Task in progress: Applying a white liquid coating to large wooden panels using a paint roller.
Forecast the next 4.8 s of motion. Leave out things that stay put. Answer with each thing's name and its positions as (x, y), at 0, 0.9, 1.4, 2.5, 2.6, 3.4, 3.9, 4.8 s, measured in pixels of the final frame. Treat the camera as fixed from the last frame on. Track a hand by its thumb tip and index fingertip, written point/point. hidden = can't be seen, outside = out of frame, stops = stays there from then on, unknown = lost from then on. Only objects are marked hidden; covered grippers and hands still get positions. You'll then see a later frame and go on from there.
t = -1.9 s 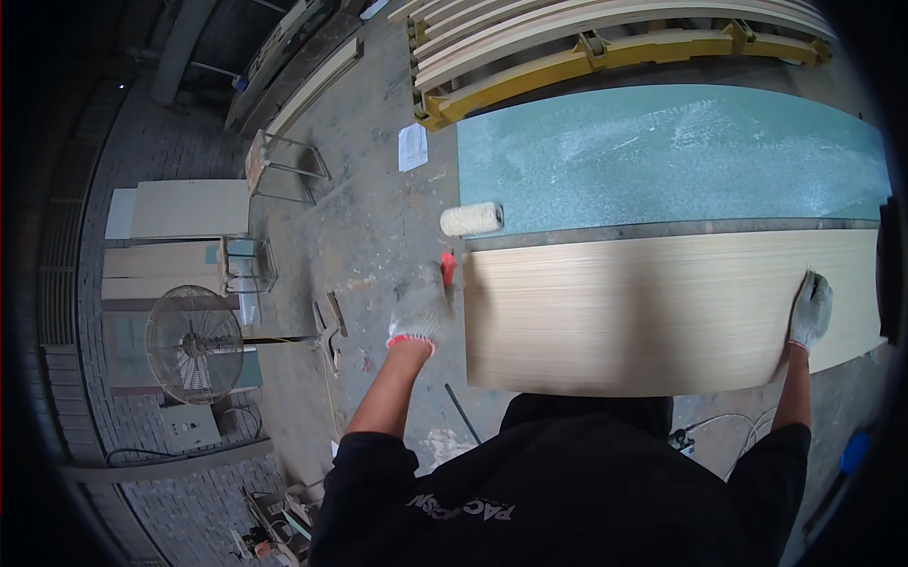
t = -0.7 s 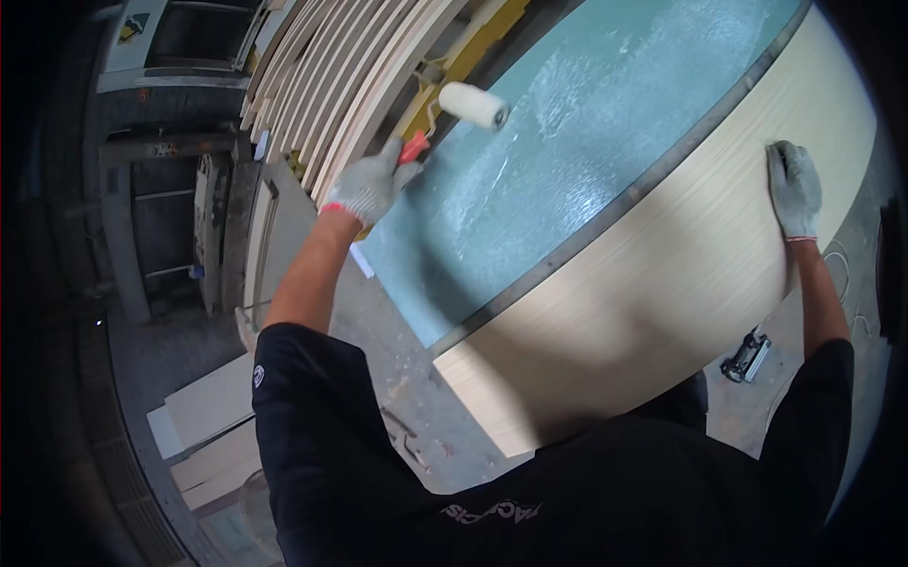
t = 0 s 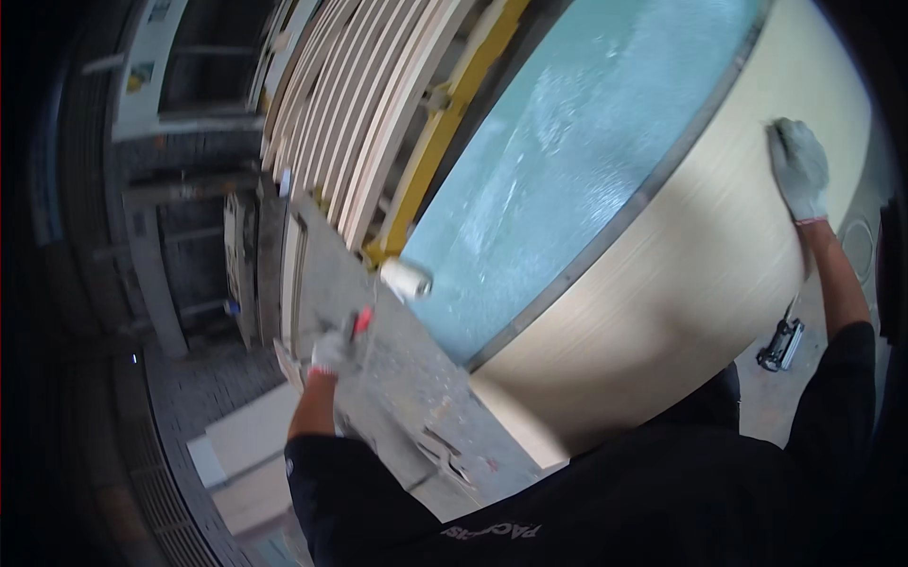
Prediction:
white paint roller with red handle: (406, 279) (439, 258) (538, 57) (536, 169) (553, 142) (518, 144) (485, 160) (609, 158)
left hand: (369, 319)/(363, 288) (391, 309)/(386, 274) (502, 120)/(479, 103) (461, 245)/(455, 207) (485, 207)/(475, 171) (455, 205)/(446, 174) (446, 234)/(429, 200) (549, 231)/(532, 199)
right hand: (781, 135)/(784, 129) (775, 133)/(782, 134) (780, 144)/(787, 145) (785, 197)/(792, 183) (784, 193)/(791, 180) (787, 194)/(797, 212) (779, 184)/(790, 199) (785, 188)/(794, 203)

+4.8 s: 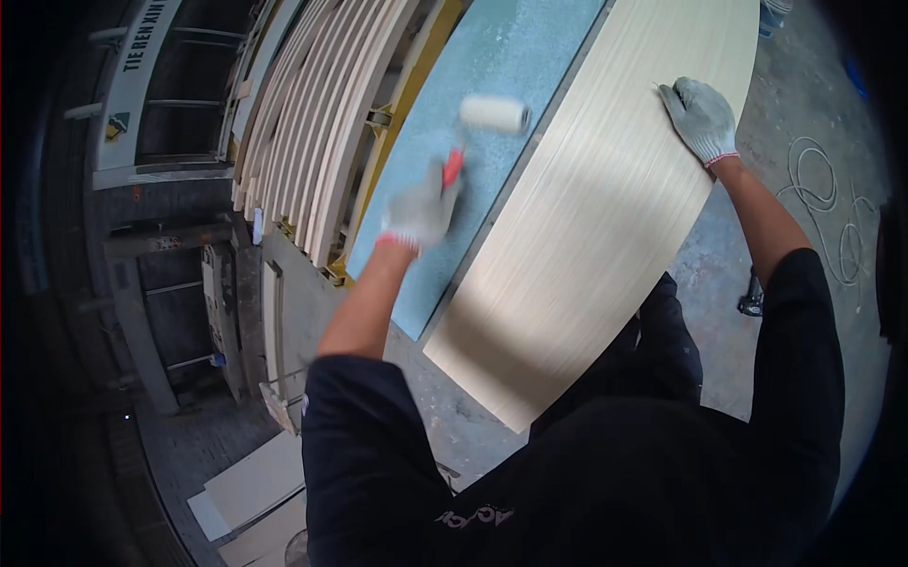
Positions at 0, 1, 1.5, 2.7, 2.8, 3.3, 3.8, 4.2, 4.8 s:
white paint roller with red handle: (494, 115) outside (469, 170) outside outside (448, 127) outside outside hidden
left hand: (455, 187)/(437, 167) outside (438, 231)/(410, 213) outside (454, 11)/(437, 11) (408, 189)/(389, 162) outside outside outside
right hand: (665, 86)/(684, 99) (653, 97)/(673, 114) outside/(722, 3) outside/(724, 4) outside/(725, 4) outside/(728, 4) outside unknown

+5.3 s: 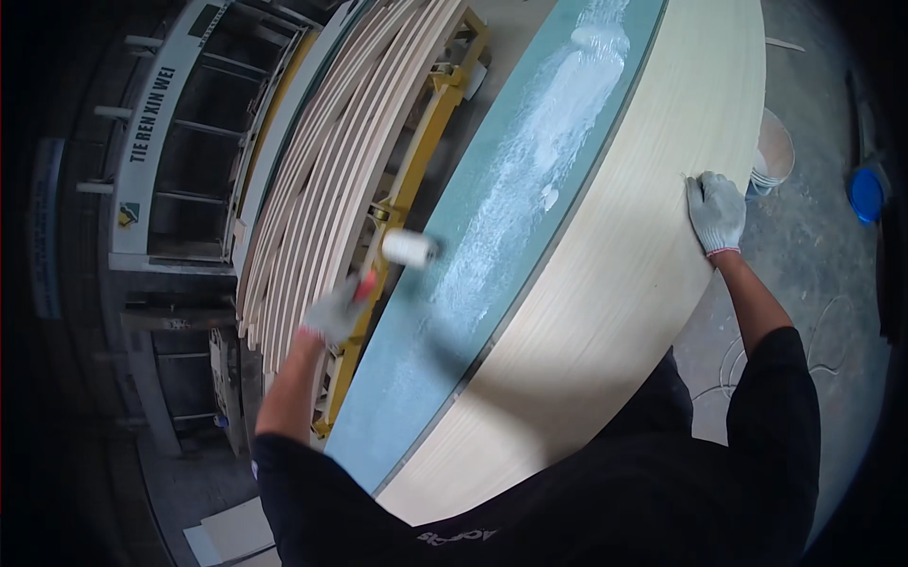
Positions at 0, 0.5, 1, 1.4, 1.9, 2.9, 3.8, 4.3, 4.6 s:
white paint roller with red handle: (409, 249) (465, 144) (383, 360) (454, 173) (365, 401) (430, 294) (555, 165) (451, 337) (540, 162)
left hand: (366, 301)/(362, 281) (437, 199)/(424, 177) (349, 405)/(340, 382) (420, 219)/(407, 199) (336, 438)/(330, 421) (388, 350)/(379, 320) (520, 236)/(505, 209) (404, 397)/(397, 380) (494, 218)/(480, 212)
right hand: (695, 179)/(705, 187) (687, 180)/(698, 185) (690, 179)/(702, 183) (687, 177)/(699, 180) (700, 170)/(712, 166) (694, 174)/(705, 177) (691, 181)/(702, 188) (687, 178)/(696, 182) (688, 183)/(694, 190)

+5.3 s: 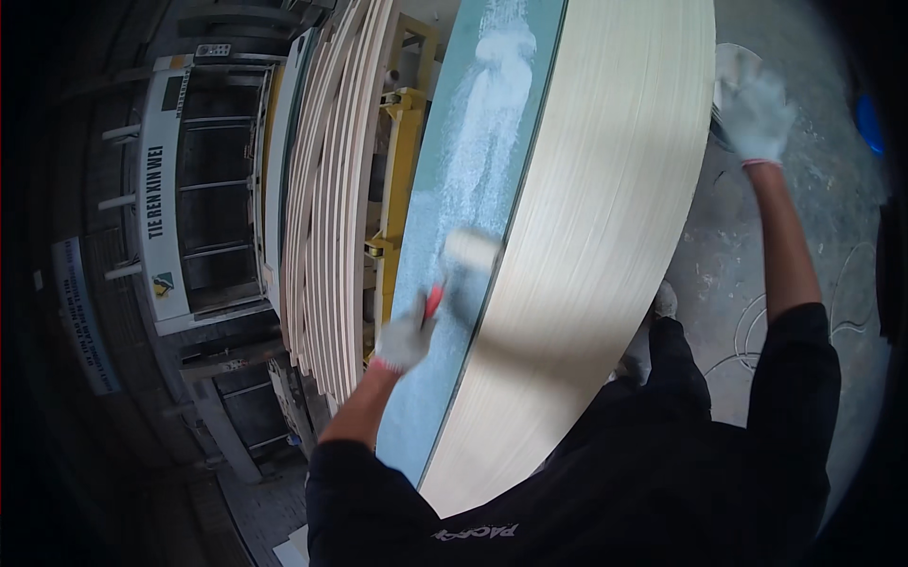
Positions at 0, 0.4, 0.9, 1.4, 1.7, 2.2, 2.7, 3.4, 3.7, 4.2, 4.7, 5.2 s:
white paint roller with red handle: (471, 251) (507, 72) (447, 311) (443, 348) (423, 438) (441, 349) (434, 379) (442, 343) (446, 321) (416, 464) (403, 431) (410, 486)
left hand: (436, 316)/(423, 287) (478, 137)/(462, 127) (416, 371)/(403, 345) (429, 386)/(420, 365) (408, 472)/(398, 459) (418, 394)/(414, 378) (413, 424)/(402, 403) (457, 211)/(454, 223) (427, 358)/(420, 346) (406, 493)/(397, 481) (399, 455)/(393, 443) (395, 509)/(389, 499)
right hand: (717, 90)/(723, 74) (612, 203)/(612, 182) (588, 250)/(587, 236) (541, 367)/(548, 361) (533, 366)/(542, 357) (533, 371)/(542, 369) (526, 382)/(528, 376) (529, 383)/(531, 377) (538, 372)/(542, 356) (492, 432)/(497, 419) stops

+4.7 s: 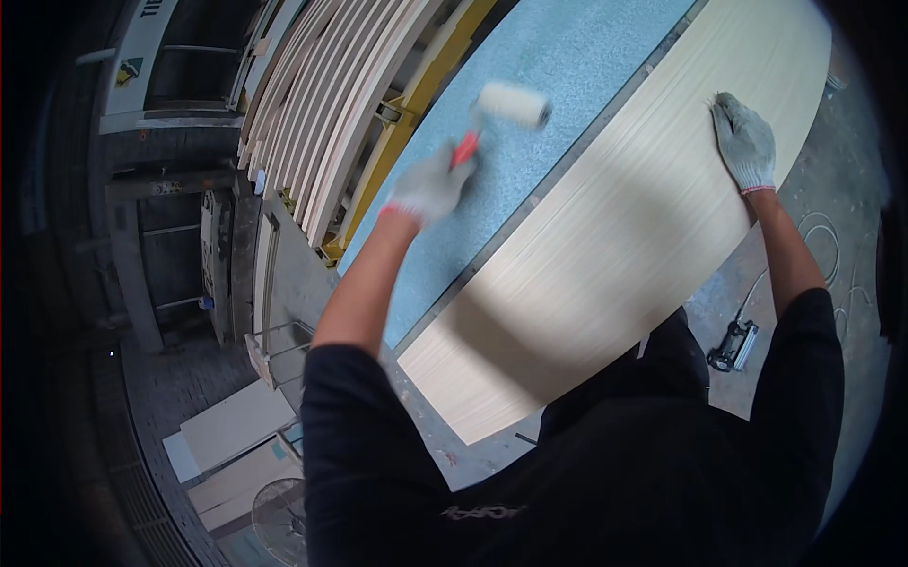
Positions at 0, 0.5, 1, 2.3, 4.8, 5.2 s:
white paint roller with red handle: (514, 105) (393, 316) (522, 57) outside outside hidden
left hand: (469, 167)/(450, 152) (350, 363)/(344, 337) (460, 100)/(442, 85) outside outside unknown
right hand: (722, 108)/(725, 98) (723, 109)/(727, 101) (721, 114)/(725, 110) (716, 128)/(720, 124) unknown

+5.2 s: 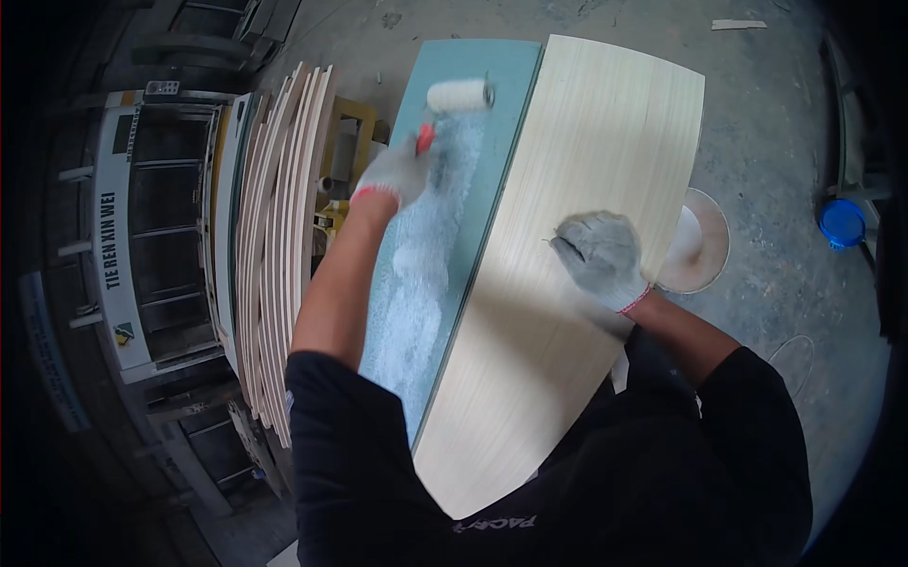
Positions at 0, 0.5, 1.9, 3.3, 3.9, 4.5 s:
white paint roller with red handle: (460, 96) (435, 264) (502, 80) (407, 405) (412, 193) (382, 385)
left hand: (433, 164)/(419, 154) (391, 319)/(380, 287) (468, 151)/(447, 145) (385, 452)/(369, 431) (380, 258)/(366, 244) (357, 425)/(344, 402)
right hand: (568, 237)/(576, 234) (626, 122)/(638, 125) (623, 113)/(634, 118) (635, 124)/(645, 115) (635, 128)/(643, 119) (642, 128)/(651, 123)

